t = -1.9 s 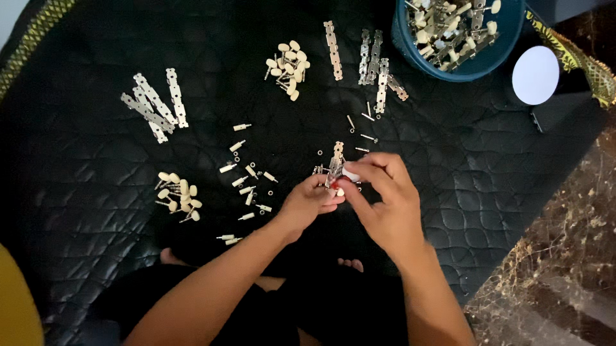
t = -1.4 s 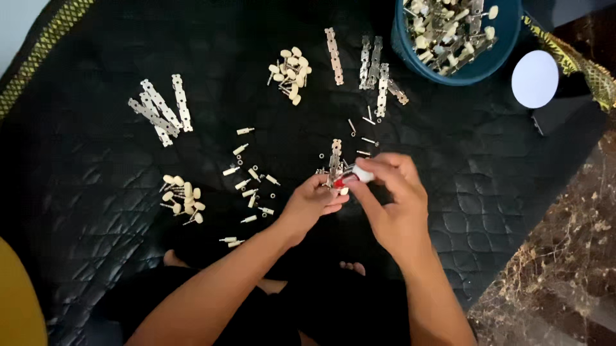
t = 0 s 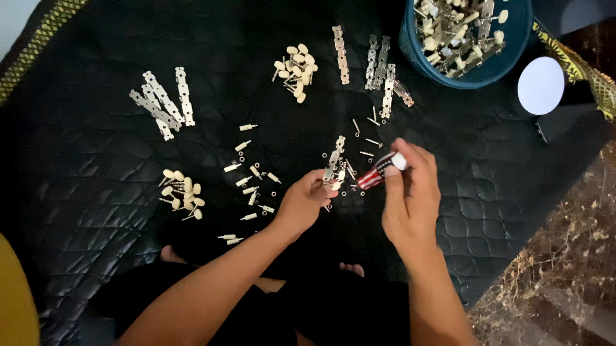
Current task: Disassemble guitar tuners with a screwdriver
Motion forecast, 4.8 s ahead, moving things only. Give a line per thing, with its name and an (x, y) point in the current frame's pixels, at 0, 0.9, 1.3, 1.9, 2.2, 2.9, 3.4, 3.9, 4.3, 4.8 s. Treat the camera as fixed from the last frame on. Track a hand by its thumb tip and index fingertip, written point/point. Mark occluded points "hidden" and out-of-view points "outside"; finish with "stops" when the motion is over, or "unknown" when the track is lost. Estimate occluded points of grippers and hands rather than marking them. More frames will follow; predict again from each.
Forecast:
stars-and-stripes screwdriver: (379, 171) (379, 222) (379, 242) (405, 180) (355, 191) (354, 201) (405, 178) hidden hidden hidden
metal tuner base plate: (335, 159) (335, 146) (344, 148) (331, 139) (244, 97) (329, 133) (392, 92) (385, 96) stops
tuning key with cream knob: (334, 185) (334, 175) (339, 179) (388, 153) (327, 127) hidden hidden hidden hidden hidden
left hand: (326, 187)/(323, 174) (330, 177)/(339, 165) (333, 182)/(341, 179) (323, 172)/(330, 183) (265, 135)/(279, 135) (323, 169)/(329, 179) (324, 214)/(317, 209) (248, 149)/(240, 145) (233, 148)/(223, 130) (224, 143)/(213, 127)
right hand: (397, 168)/(399, 140) (342, 185)/(343, 180) (348, 180)/(342, 188) (388, 158)/(387, 145) (321, 132)/(322, 123) (329, 152)/(324, 159) (365, 113)/(367, 106) (328, 161)/(331, 165) (277, 157)/(281, 160) (263, 178)/(261, 175)

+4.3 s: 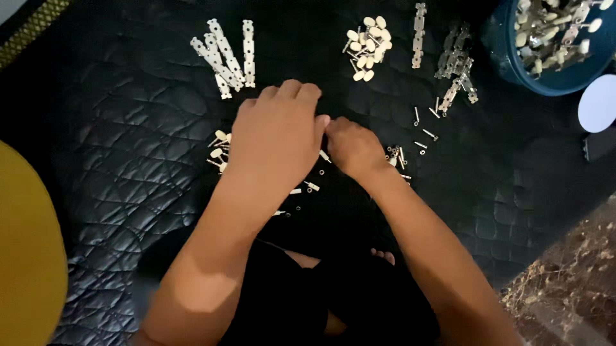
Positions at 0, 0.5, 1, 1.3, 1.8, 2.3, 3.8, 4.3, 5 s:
stars-and-stripes screwdriver: hidden hidden hidden hidden hidden (353, 223) hidden (449, 149) (455, 164)
small cream string post: (325, 157) (337, 152) hidden hidden hidden hidden hidden hidden hidden
left hand: (323, 120)/(314, 100) (317, 114)/(306, 94) (317, 121)/(308, 93) (319, 123)/(310, 98) (320, 126)/(309, 102) (322, 122)/(312, 99) (323, 130)/(317, 101) (367, 185)/(359, 163) (384, 180)/(385, 151)
right hand: (332, 134)/(333, 138) (323, 154)/(320, 151) (331, 184)/(328, 180) (386, 204)/(383, 198) (382, 196)/(380, 197) (293, 240)/(286, 232) (316, 192)/(316, 175) (443, 155)/(448, 143) (558, 66)/(571, 48)

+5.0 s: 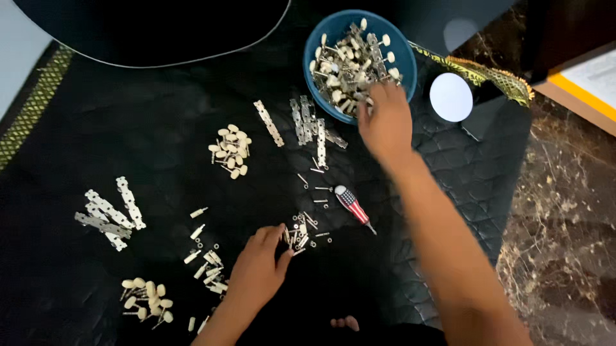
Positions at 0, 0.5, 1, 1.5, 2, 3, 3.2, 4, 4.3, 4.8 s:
stars-and-stripes screwdriver: (352, 206) (352, 206) (352, 206) (352, 206) (352, 206) (362, 220) (356, 230) (335, 267) stops
three-knob guitar tuner assembly: hidden hidden (353, 61) (360, 114) (285, 257) (265, 247) (266, 253) (252, 274) stops
left hand: (290, 254)/(282, 226) (292, 257)/(285, 229) (293, 257)/(288, 230) (291, 252)/(279, 216) (281, 259)/(286, 232) (268, 243)/(263, 221) (261, 237)/(266, 224) (247, 242)/(273, 244) stops
right hand: (362, 107)/(361, 93) (368, 76)/(368, 75) (356, 70)/(351, 59) (391, 104)/(383, 105) (321, 235)/(309, 234) (360, 228)/(391, 198) (360, 236)/(381, 213) (337, 279)/(351, 252) (334, 276)/(349, 253) (335, 273)/(347, 250)

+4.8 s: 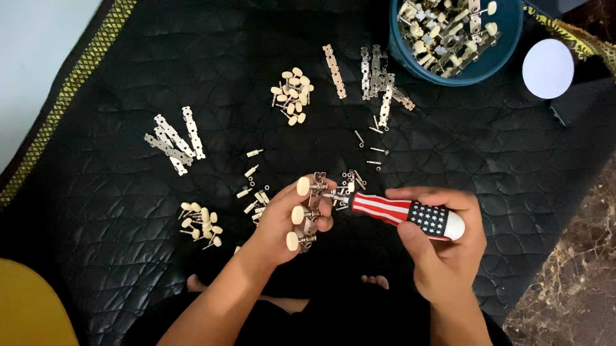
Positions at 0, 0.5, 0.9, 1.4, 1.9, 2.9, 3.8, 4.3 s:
stars-and-stripes screwdriver: (401, 213) (396, 214) (392, 206) (401, 198) (448, 191) hidden hidden (306, 214)
three-knob guitar tuner assembly: (311, 211) (313, 210) (329, 218) (346, 226) (296, 183) (170, 153) (60, 160) (68, 158)
left hand: (308, 182)/(334, 187) (311, 181)/(331, 181) (326, 191)/(337, 187) (348, 208)/(352, 198) (292, 163)/(298, 157) (139, 138)/(147, 125) (3, 153)/(27, 134) (7, 151)/(44, 126)
right hand: (406, 221)/(422, 201) (398, 226)/(416, 201) (402, 222)/(424, 185) (419, 212)/(446, 186) (482, 203)/(513, 176) (348, 185)/(351, 179) (230, 163)/(244, 153) (240, 224)/(244, 212)

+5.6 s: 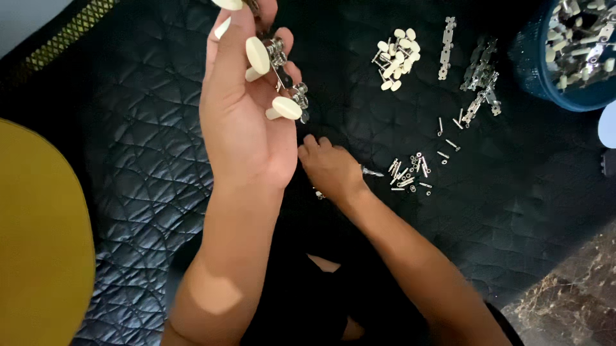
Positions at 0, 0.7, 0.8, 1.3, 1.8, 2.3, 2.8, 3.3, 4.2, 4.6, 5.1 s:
stars-and-stripes screwdriver: (366, 171) (455, 207) (482, 199) (490, 195) (506, 208) (515, 225) (510, 223) (532, 207) (542, 206) (562, 215) (566, 216)
three-knob guitar tuner assembly: (269, 54) (401, 134) (409, 146) (419, 179) (424, 178) (422, 180) (424, 183) (423, 183) (423, 188) (427, 198) (430, 203)
left hand: (241, 25)/(248, 4) (404, 104)/(410, 94) (416, 116)/(420, 110) (429, 155)/(434, 154) (436, 157)/(435, 158) (432, 158)/(432, 159) (435, 163)/(436, 162) (434, 165)/(433, 161) (432, 169)/(427, 175) (436, 180)/(435, 185) (439, 185)/(440, 188)
right hand: (312, 154)/(311, 160) (474, 196)/(480, 192) (500, 188)/(508, 185) (493, 212)/(494, 183) (498, 223)/(510, 192) (502, 235)/(519, 213) (501, 234)/(514, 212) (549, 226)/(568, 202) (565, 235)/(596, 222) (594, 245)/outside (585, 229)/(585, 225)

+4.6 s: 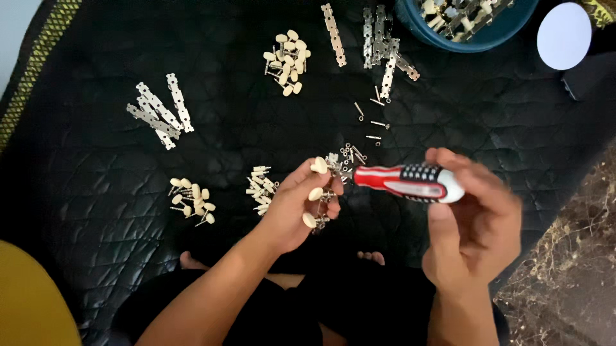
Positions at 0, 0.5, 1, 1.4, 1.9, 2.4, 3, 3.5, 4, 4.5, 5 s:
stars-and-stripes screwdriver: (402, 182) (414, 181) (416, 185) (424, 181) (434, 188) (428, 188) (400, 188) (323, 247) (306, 221) (300, 233) (283, 247)
three-knob guitar tuner assembly: (323, 193) (326, 198) (335, 203) (346, 212) (332, 207) (332, 206) (320, 206) (291, 266) (222, 244) (206, 234) (225, 233)
left hand: (327, 173)/(328, 178) (329, 178)/(332, 180) (341, 184)/(341, 184) (350, 195)/(353, 194) (337, 188)/(345, 188) (337, 185)/(344, 191) (322, 184)/(327, 188) (290, 247)/(292, 243) (215, 222)/(224, 219) (206, 210)/(218, 206) (226, 213)/(231, 208)
right hand: (440, 205)/(462, 177) (433, 190)/(434, 184) (447, 207)/(495, 171) (463, 191)/(484, 168) (482, 206)/(509, 177) (473, 205)/(497, 182) (436, 199)/(435, 171) (343, 237)/(348, 207) (337, 199)/(349, 194) (295, 264)/(279, 228) (280, 259)/(275, 222)

